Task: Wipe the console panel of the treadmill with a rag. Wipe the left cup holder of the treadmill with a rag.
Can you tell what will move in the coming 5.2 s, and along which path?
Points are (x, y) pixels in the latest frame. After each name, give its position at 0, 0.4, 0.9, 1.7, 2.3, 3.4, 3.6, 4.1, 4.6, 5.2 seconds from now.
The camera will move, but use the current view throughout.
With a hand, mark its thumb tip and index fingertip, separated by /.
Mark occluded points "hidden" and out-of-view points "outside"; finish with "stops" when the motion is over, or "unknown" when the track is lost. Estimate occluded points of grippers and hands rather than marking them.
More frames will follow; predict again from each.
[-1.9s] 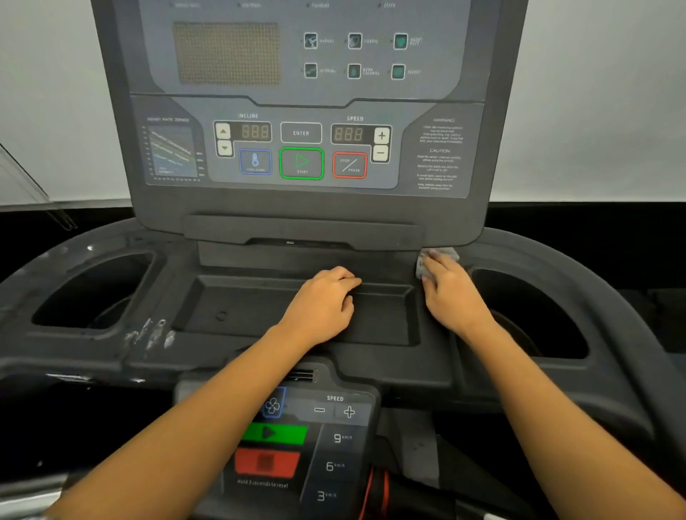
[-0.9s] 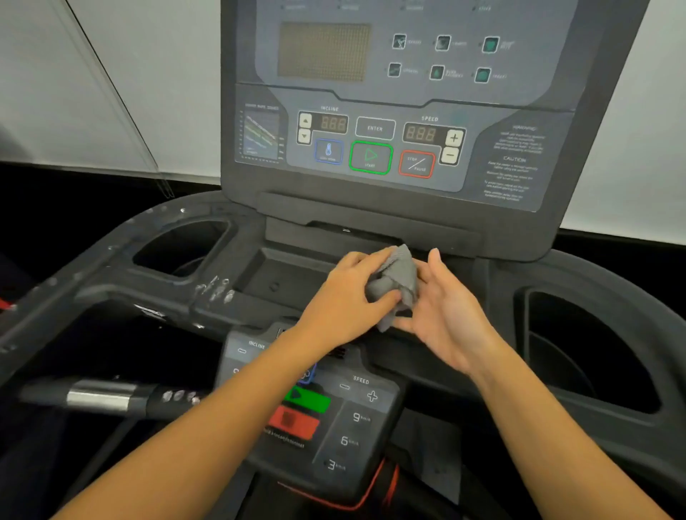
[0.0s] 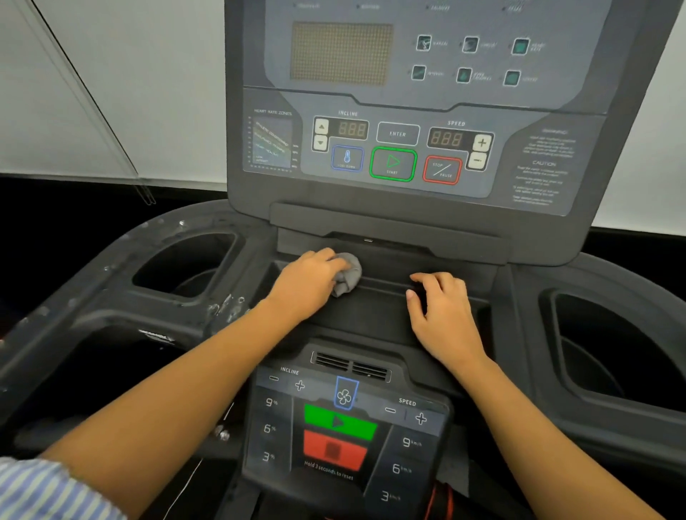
gray rag: (344, 273) (358, 290) (290, 290) (251, 306) (231, 295) (234, 299) (254, 280) (234, 269) (211, 289) (234, 256)
left hand: (332, 277)/(347, 259) (343, 294)/(359, 280) (285, 302)/(291, 278) (245, 319)/(250, 295) (230, 302)/(228, 279) (213, 297)/(234, 287) (199, 298)/(213, 287) (212, 315)/(209, 280) (213, 325)/(210, 286) (213, 329)/(210, 283)
right hand: (411, 293)/(415, 278) (387, 286)/(391, 270) (353, 270)/(352, 255) (317, 319)/(310, 312) (319, 317)/(311, 313) (227, 294)/(226, 269) (253, 259)/(251, 239) (235, 268)/(233, 257) (214, 284)/(216, 274) (242, 257)/(246, 246)

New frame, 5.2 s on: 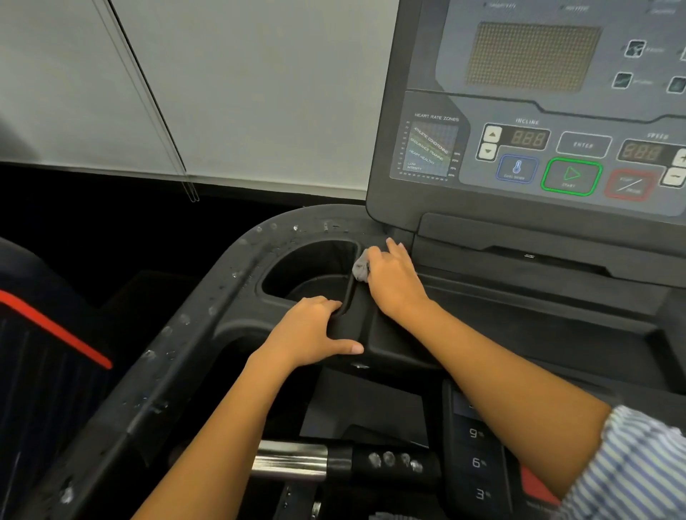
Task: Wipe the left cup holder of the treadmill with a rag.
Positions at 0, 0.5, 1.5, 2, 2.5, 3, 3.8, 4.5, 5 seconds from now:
gray rag: (363, 266) (364, 260) (358, 241) (351, 228) (353, 219) (361, 232) (341, 220) (329, 213) (308, 215)
left hand: (365, 346)/(343, 294) (366, 346)/(343, 295) (381, 246)/(384, 224) (366, 239)/(370, 216) (360, 226)/(361, 205) (345, 233)/(366, 227) (367, 223)/(377, 206) (331, 221)/(332, 196) (304, 219)/(304, 203)
right hand: (375, 268)/(374, 255) (376, 266)/(373, 252) (361, 252)/(383, 231) (351, 255)/(376, 238) (352, 258)/(375, 236) (352, 256)/(371, 241) stops

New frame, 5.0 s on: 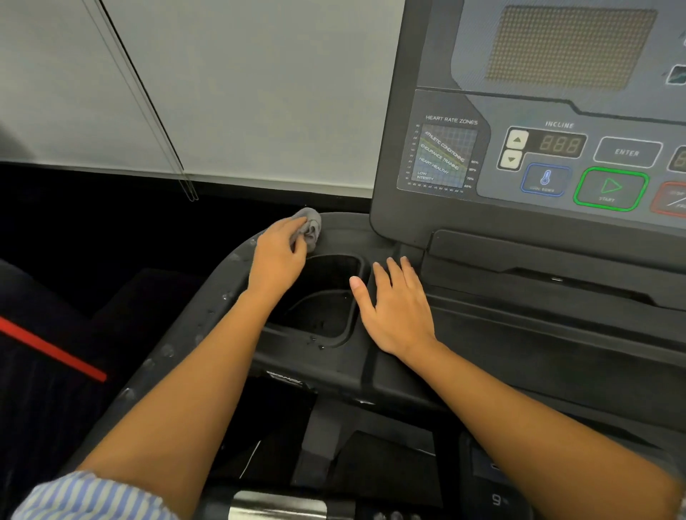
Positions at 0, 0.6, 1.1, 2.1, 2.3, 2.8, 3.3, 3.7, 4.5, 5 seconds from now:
gray rag: (305, 228) (304, 257) (282, 276) (248, 252) (267, 244) (243, 264) (247, 288) (247, 303) (238, 287) (215, 298)
left hand: (301, 232)/(302, 214) (305, 261)/(314, 240) (288, 264)/(283, 257) (222, 311)/(201, 287) (221, 311)/(198, 283) (219, 311)/(197, 284) (218, 306)/(198, 285) (250, 287)/(234, 250) (241, 308)/(231, 279) (220, 313)/(204, 285)
right hand: (355, 281)/(377, 260) (355, 282)/(376, 263) (324, 277)/(332, 249) (242, 254)/(236, 232) (265, 239)/(264, 224) (241, 259)/(237, 238) (253, 255)/(241, 246) (265, 252)/(220, 281) (334, 270)/(350, 246) (334, 270)/(350, 246)

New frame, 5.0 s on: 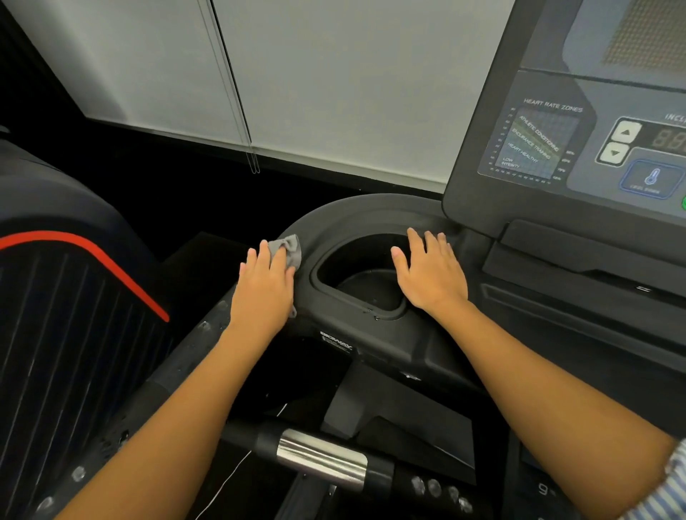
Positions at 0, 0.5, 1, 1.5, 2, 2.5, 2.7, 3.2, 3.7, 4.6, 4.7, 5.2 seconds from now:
gray rag: (283, 257) (353, 311) (361, 310) (432, 397) (444, 400) (362, 317) (353, 256) (377, 244) (361, 274) (342, 289) (352, 294) (344, 289)
left hand: (286, 271)/(274, 244) (362, 322)/(361, 295) (373, 313)/(374, 286) (420, 392)/(416, 393) (431, 387)/(421, 394) (356, 303)/(353, 290) (341, 238)/(333, 230) (304, 251)/(302, 239) (304, 255)/(303, 232) (304, 260)/(304, 235) stops
right hand: (397, 248)/(414, 228) (399, 238)/(412, 230) (402, 238)/(414, 231) (408, 233)/(406, 238) (409, 235)/(408, 239) (437, 225)/(419, 241) (375, 233)/(356, 229) (395, 257)/(393, 239) (374, 273)/(372, 267) (363, 293)/(340, 293) (372, 296)/(350, 299) (361, 294)/(340, 295)

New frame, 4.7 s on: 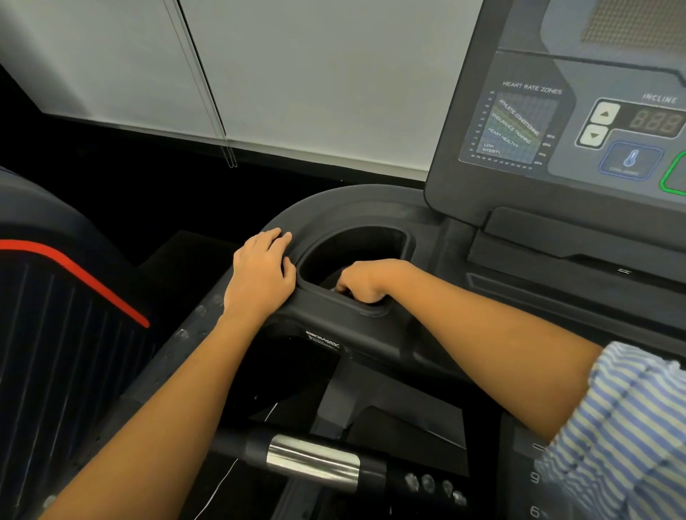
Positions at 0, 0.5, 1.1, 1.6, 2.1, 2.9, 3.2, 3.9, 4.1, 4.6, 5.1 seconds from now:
gray rag: (338, 289) (328, 285) (349, 272) (347, 285) (350, 289) (348, 291) (363, 288) (334, 320) (296, 330) (214, 303) (225, 296)
left hand: (285, 259)/(284, 231) (285, 259)/(284, 232) (285, 259)/(283, 232) (285, 259)/(283, 232) (286, 260)/(284, 232) (285, 259)/(284, 234) (286, 258)/(285, 232) (354, 331)/(324, 279) (296, 340)/(281, 293) (230, 325)/(213, 309) (234, 317)/(225, 306)
right hand: (357, 291)/(335, 295) (347, 290)/(325, 291) (369, 273)/(368, 271) (368, 290)/(364, 291) (374, 296)/(369, 294) (346, 313)/(346, 293) (370, 306)/(368, 278) (363, 264)/(315, 289) (344, 285)/(304, 312) (297, 316)/(298, 283) (307, 322)/(303, 286)

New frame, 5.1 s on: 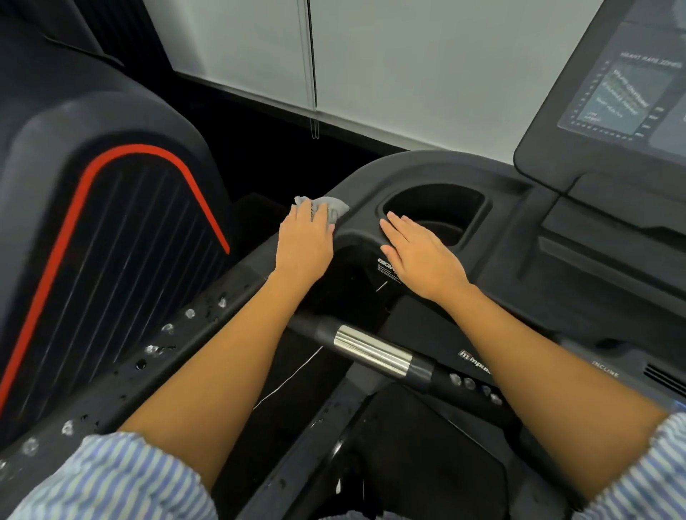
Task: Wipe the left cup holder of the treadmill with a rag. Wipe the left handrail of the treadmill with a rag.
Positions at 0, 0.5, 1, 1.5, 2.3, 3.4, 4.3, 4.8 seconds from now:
gray rag: (323, 210) (303, 220) (292, 233) (302, 257) (316, 291) (296, 271) (272, 260) (246, 269)
left hand: (329, 226)/(318, 222) (314, 235)/(303, 230) (298, 248)/(283, 229) (296, 263)/(292, 238) (243, 336)/(208, 281) (243, 330)/(198, 270) (242, 332)/(195, 269) (242, 332)/(191, 264)
right hand: (384, 247)/(385, 219) (386, 246)/(385, 218) (386, 246)/(386, 218) (348, 255)/(343, 232) (303, 285)/(304, 277) (284, 271)/(310, 241) (271, 269)/(273, 243) (249, 280)/(243, 261)

